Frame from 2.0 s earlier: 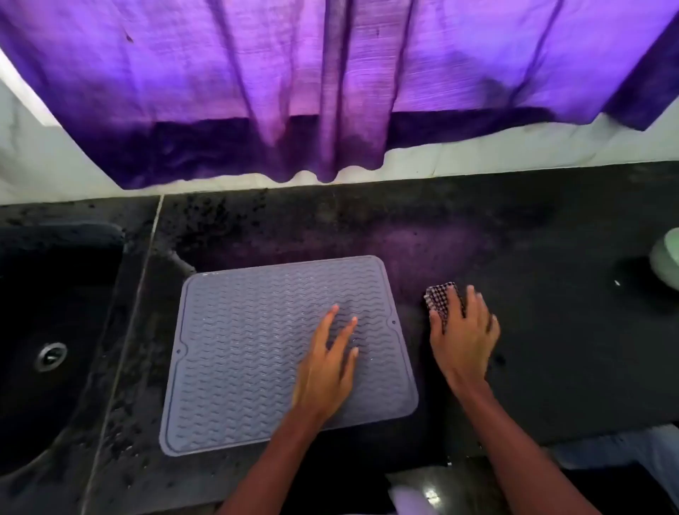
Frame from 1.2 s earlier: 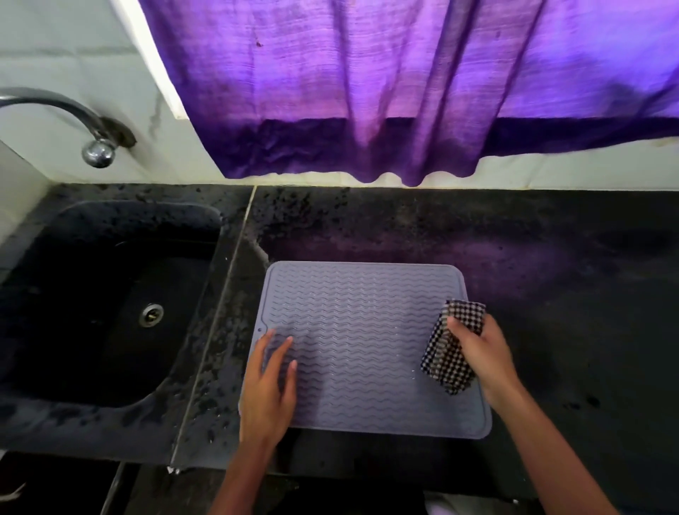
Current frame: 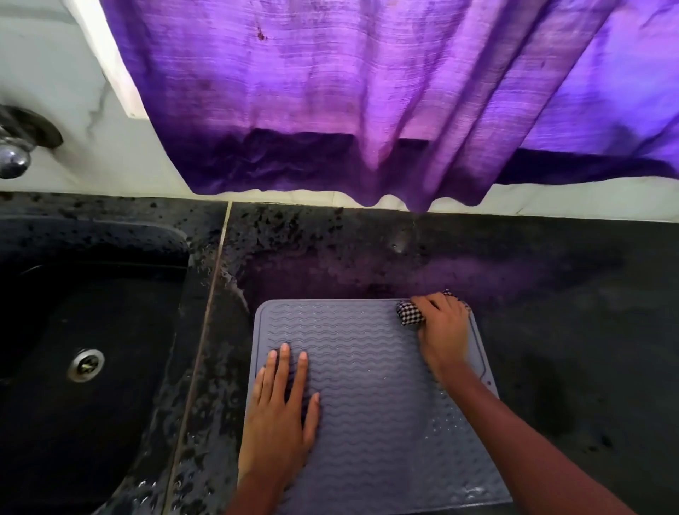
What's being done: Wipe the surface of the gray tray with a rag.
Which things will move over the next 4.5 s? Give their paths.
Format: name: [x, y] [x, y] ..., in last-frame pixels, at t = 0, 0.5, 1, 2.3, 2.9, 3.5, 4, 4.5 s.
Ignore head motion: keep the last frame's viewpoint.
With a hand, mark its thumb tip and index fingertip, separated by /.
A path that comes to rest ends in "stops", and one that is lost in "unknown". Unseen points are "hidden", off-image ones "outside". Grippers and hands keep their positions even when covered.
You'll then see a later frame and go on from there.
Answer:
black-and-white checkered rag: [424, 310] [432, 312] [392, 307] [287, 304] [403, 308] [302, 311] [380, 286] [426, 315]
left hand: [314, 396]/[299, 356] [315, 390]/[298, 357] [313, 395]/[298, 356] [316, 398]/[298, 360] [317, 394]/[294, 355] [316, 396]/[295, 357] [312, 397]/[306, 359] [336, 405]/[323, 361]
right hand: [426, 327]/[414, 303] [422, 324]/[422, 303] [384, 323]/[376, 300] [282, 316]/[264, 300] [400, 329]/[385, 299] [290, 329]/[280, 312] [367, 290]/[374, 272] [433, 328]/[414, 308]

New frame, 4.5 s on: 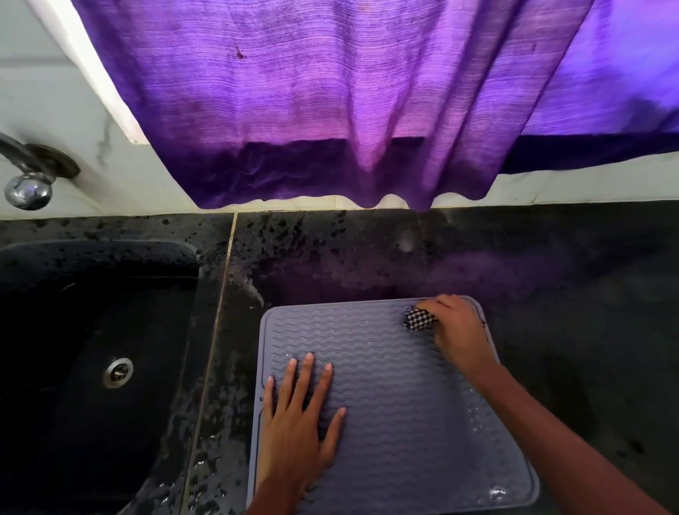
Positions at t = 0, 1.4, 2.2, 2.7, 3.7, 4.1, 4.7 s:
black-and-white checkered rag: [431, 316] [374, 323] [395, 324] [320, 329] [278, 336] [323, 317] [278, 317]
left hand: [341, 410]/[327, 367] [340, 408]/[321, 361] [341, 405]/[318, 362] [342, 402]/[319, 364] [339, 410]/[321, 372] [341, 403]/[317, 358] [334, 398]/[312, 358]
right hand: [439, 330]/[418, 310] [372, 337]/[353, 317] [391, 341]/[375, 317] [319, 351]/[299, 328] [274, 349]/[254, 330] [326, 333]/[304, 307] [276, 322]/[267, 310]

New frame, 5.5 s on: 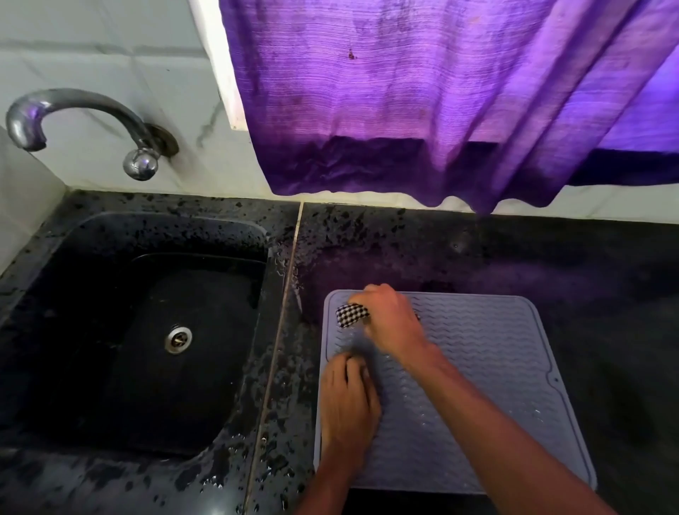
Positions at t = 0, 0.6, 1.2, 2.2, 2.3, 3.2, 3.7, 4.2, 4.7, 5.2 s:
black-and-white checkered rag: [365, 314] [441, 336] [410, 336] [434, 333] [436, 337] [441, 324] [547, 337] [448, 330] [523, 336] [450, 339]
left hand: [362, 372]/[360, 368] [380, 365]/[340, 334] [384, 368]/[356, 336] stops
right hand: [363, 323]/[352, 313] [448, 364]/[430, 331] [406, 348]/[391, 330] [441, 353]/[420, 322] [438, 354]/[419, 325] [449, 336]/[430, 313] [547, 355]/[537, 326] [449, 340]/[432, 316] [527, 359]/[513, 326] [450, 348]/[435, 321]

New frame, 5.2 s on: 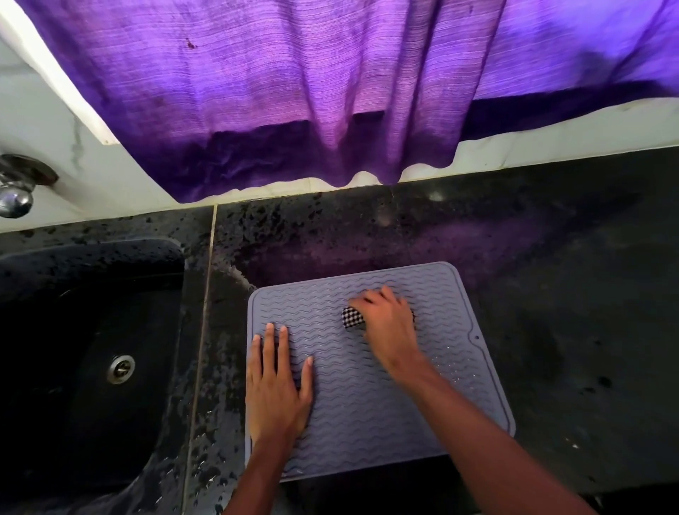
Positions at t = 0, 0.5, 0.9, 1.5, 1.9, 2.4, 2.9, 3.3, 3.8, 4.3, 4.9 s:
black-and-white checkered rag: [368, 316] [469, 297] [348, 324] [465, 307] [360, 320] [441, 316] [384, 320] [352, 324] [270, 341] [309, 325] [265, 323]
left hand: [307, 360]/[279, 330] [308, 360]/[279, 331] [308, 360]/[279, 331] [307, 361]/[278, 331] [306, 361]/[278, 331] [307, 361]/[277, 331] [328, 406]/[318, 376] [337, 420]/[346, 377] [339, 428]/[347, 385] [337, 427]/[347, 384] [338, 428]/[345, 393]
right hand: [370, 325]/[351, 302] [471, 317]/[458, 290] [351, 342]/[335, 315] [466, 324]/[454, 297] [363, 335]/[346, 312] [452, 333]/[431, 309] [393, 334]/[370, 315] [362, 337]/[334, 320] [277, 352]/[252, 335] [316, 338]/[290, 321] [258, 332]/[243, 323]

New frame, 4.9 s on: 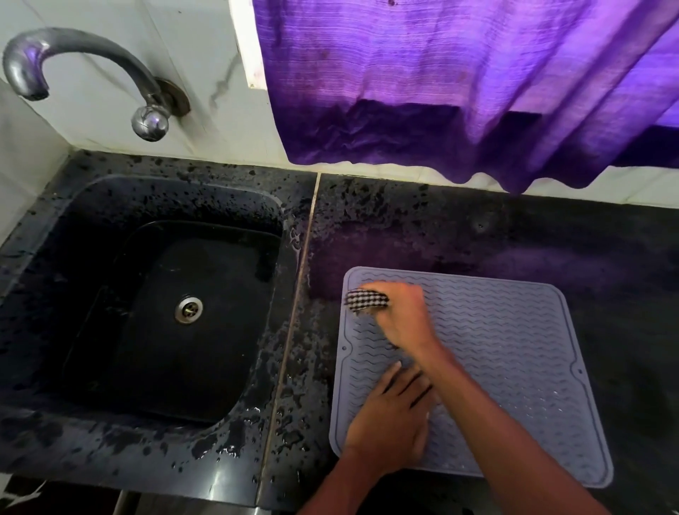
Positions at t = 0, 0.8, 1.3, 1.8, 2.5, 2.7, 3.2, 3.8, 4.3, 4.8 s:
black-and-white checkered rag: [373, 303] [353, 317] [413, 312] [364, 309] [514, 327] [591, 337] [436, 311] [565, 338] [415, 328] [470, 333]
left hand: [423, 426]/[432, 392] [424, 418]/[434, 385] [425, 413]/[442, 377] [422, 410]/[432, 385] [382, 339]/[364, 306] [382, 339]/[363, 307] [384, 340]/[376, 308] stops
right hand: [362, 310]/[352, 297] [352, 325]/[337, 310] [411, 321]/[396, 305] [366, 319]/[350, 302] [514, 338]/[501, 318] [584, 343]/[575, 332] [437, 324]/[429, 299] [565, 350]/[550, 325] [422, 346]/[408, 316] [472, 347]/[461, 318]

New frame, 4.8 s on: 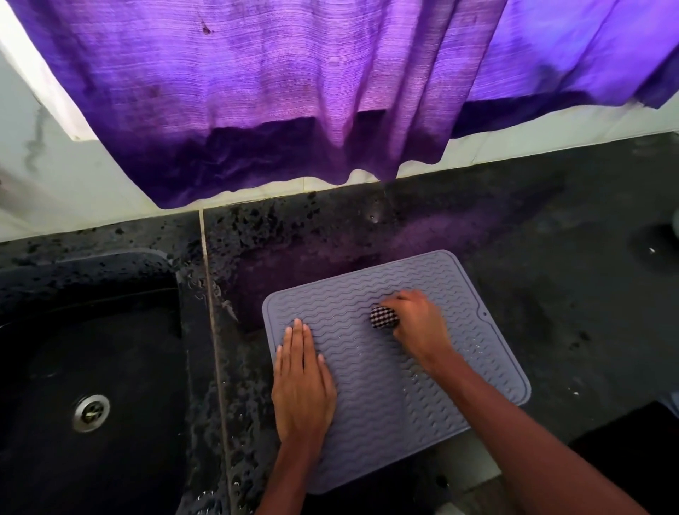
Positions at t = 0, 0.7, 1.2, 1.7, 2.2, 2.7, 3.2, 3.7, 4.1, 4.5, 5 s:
black-and-white checkered rag: [393, 317] [433, 296] [428, 309] [349, 341] [478, 293] [371, 339] [471, 305] [472, 299] [447, 308] [372, 333] [309, 343]
left hand: [316, 355]/[300, 329] [318, 357]/[299, 330] [318, 357]/[301, 331] [315, 357]/[300, 330] [317, 356]/[300, 328] [318, 355]/[302, 327] [316, 357]/[300, 327] [406, 390]/[391, 359] [411, 392]/[396, 359] [414, 390]/[399, 360] [334, 402]/[336, 392]
right hand: [399, 329]/[382, 307] [433, 300]/[425, 284] [431, 312]/[420, 297] [357, 344]/[336, 328] [490, 305]/[468, 283] [372, 342]/[354, 330] [483, 319]/[460, 298] [484, 313]/[460, 294] [460, 321]/[438, 308] [378, 343]/[357, 333] [321, 356]/[296, 348]

